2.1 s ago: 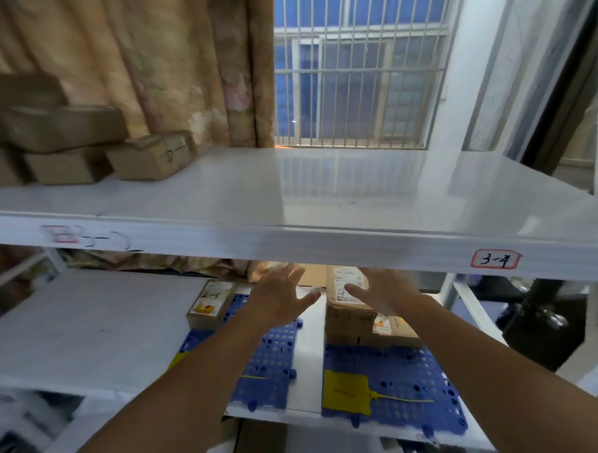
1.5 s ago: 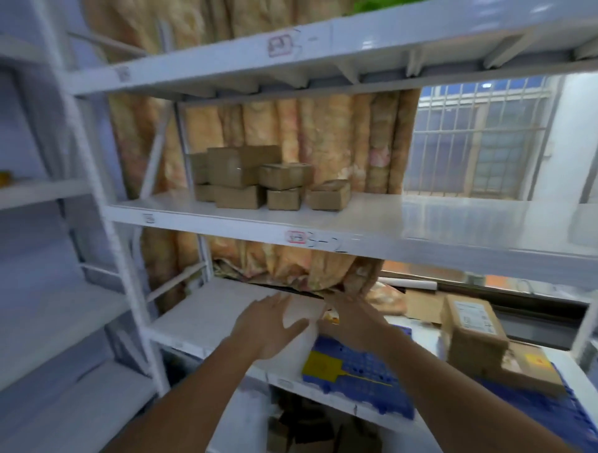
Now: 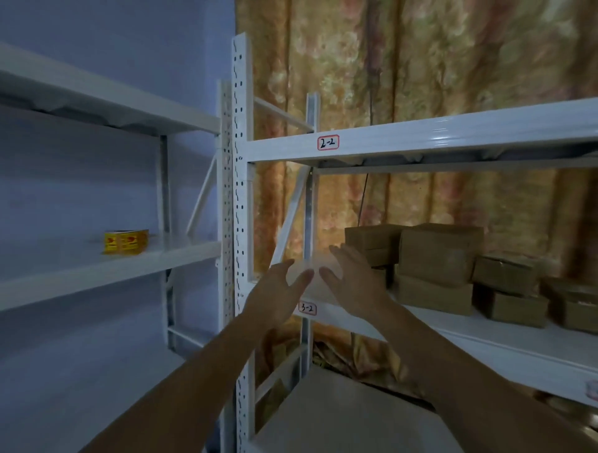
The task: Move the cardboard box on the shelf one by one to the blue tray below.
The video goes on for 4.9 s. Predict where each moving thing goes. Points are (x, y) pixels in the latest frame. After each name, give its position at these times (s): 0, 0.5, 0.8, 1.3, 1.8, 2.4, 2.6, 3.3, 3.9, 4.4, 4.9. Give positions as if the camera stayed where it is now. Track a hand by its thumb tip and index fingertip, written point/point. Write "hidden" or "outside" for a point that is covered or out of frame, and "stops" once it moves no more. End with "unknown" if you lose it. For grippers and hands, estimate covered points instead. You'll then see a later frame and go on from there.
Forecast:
cardboard box marked 2-2: (372, 245) (372, 245) (365, 242) (370, 244) (345, 220) (341, 232) (376, 252) outside outside outside outside
left hand: (311, 268)/(297, 259) (321, 231)/(321, 237) (335, 221)/(338, 229) (357, 220)/(368, 235) (333, 220)/(338, 212) (338, 235)/(342, 221) (373, 257)/(378, 238) outside outside outside outside
right hand: (321, 264)/(330, 243) (351, 237)/(378, 214) (362, 228)/(396, 219) (364, 215)/(398, 224) (343, 211)/(360, 210) (342, 230)/(360, 216) (386, 258)/(390, 239) outside outside outside outside

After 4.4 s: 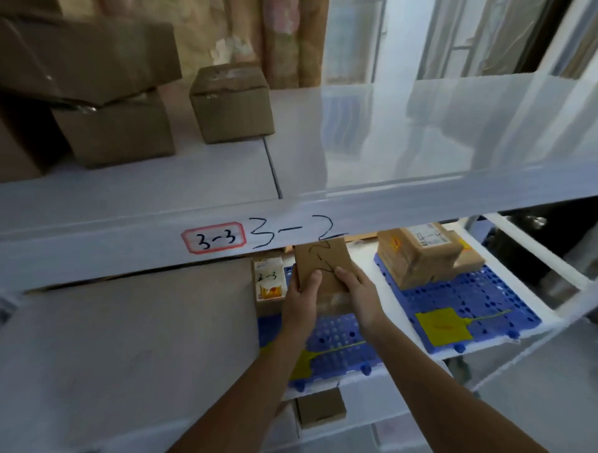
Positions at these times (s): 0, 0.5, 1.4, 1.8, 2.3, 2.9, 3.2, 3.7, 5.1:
cardboard box marked 2-2: (323, 274) (309, 283) (309, 289) (306, 276) stops
left hand: (316, 271)/(311, 263) (293, 270)/(285, 269) (293, 277)/(277, 270) (275, 266)/(260, 247) (233, 300)/(209, 266) outside unknown
right hand: (337, 271)/(332, 264) (320, 266)/(327, 260) (315, 268)/(327, 264) (324, 250)/(338, 238) (290, 284)/(295, 238) outside/(36, 368) unknown

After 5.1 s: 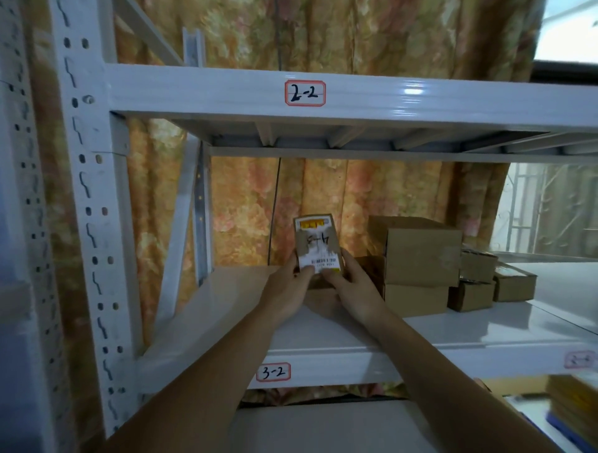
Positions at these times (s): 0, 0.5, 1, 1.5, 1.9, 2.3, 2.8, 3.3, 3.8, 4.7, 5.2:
small cardboard box marked 4-3: (318, 247) (333, 243) (507, 341) outside outside outside outside outside outside outside outside
left hand: (311, 262)/(313, 246) (325, 262)/(319, 231) (499, 366)/(470, 313) outside outside outside outside outside outside outside outside
right hand: (322, 267)/(327, 245) (333, 262)/(355, 234) (528, 365)/(547, 321) outside outside outside outside outside outside outside outside

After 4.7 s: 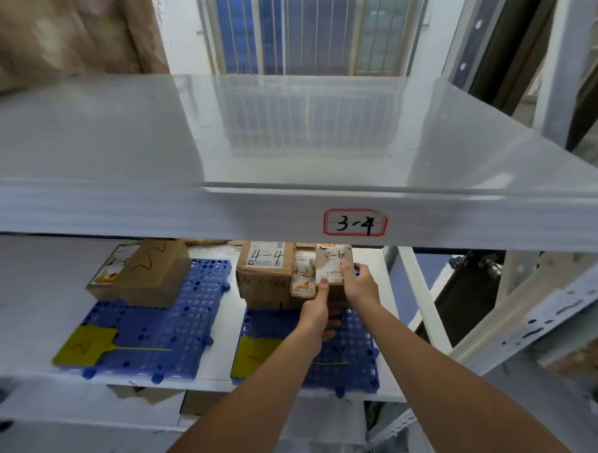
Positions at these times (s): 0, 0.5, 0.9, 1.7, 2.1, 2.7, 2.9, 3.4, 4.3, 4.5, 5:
left hand: (324, 277)/(335, 297) (324, 277)/(336, 301) (334, 289)/(326, 312) (268, 403)/(259, 344) outside/(64, 400) outside outside outside outside outside outside
right hand: (345, 262)/(350, 267) (345, 262)/(342, 272) (354, 266)/(372, 262) (312, 400)/(337, 346) outside/(158, 381) outside outside outside outside outside unknown

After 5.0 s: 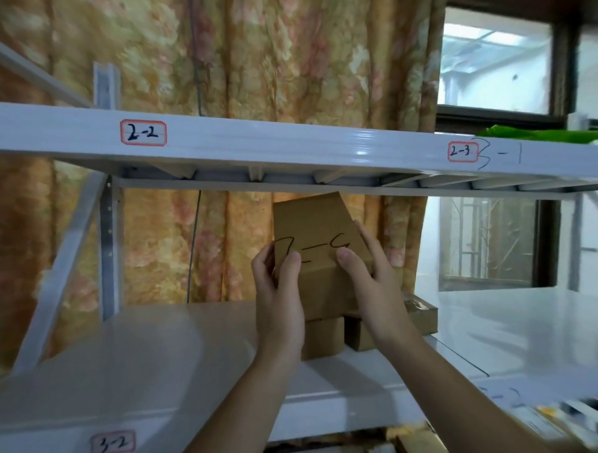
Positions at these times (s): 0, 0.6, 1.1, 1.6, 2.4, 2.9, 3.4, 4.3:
large cardboard box marked 2-5: (316, 255) (418, 317) outside outside outside outside outside outside
left hand: (298, 249)/(285, 237) (415, 346)/(368, 297) outside outside outside outside outside outside
right hand: (337, 246)/(353, 217) (466, 340)/(455, 296) outside outside outside outside outside outside

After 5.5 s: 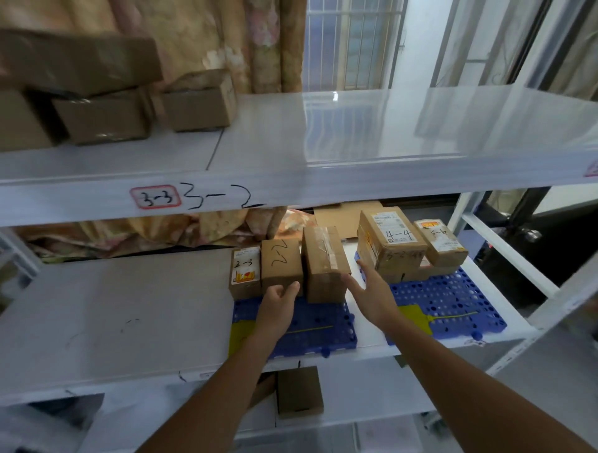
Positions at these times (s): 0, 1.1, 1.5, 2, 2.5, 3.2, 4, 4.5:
flat cardboard box marked 4-5: (26, 120) (26, 120) (26, 120) (26, 120) (22, 115) (36, 116) outside (49, 122)
left hand: (295, 281)/(287, 288) outside outside outside outside outside outside outside
right hand: (341, 272)/(358, 258) (86, 334)/(124, 249) outside outside outside outside outside outside

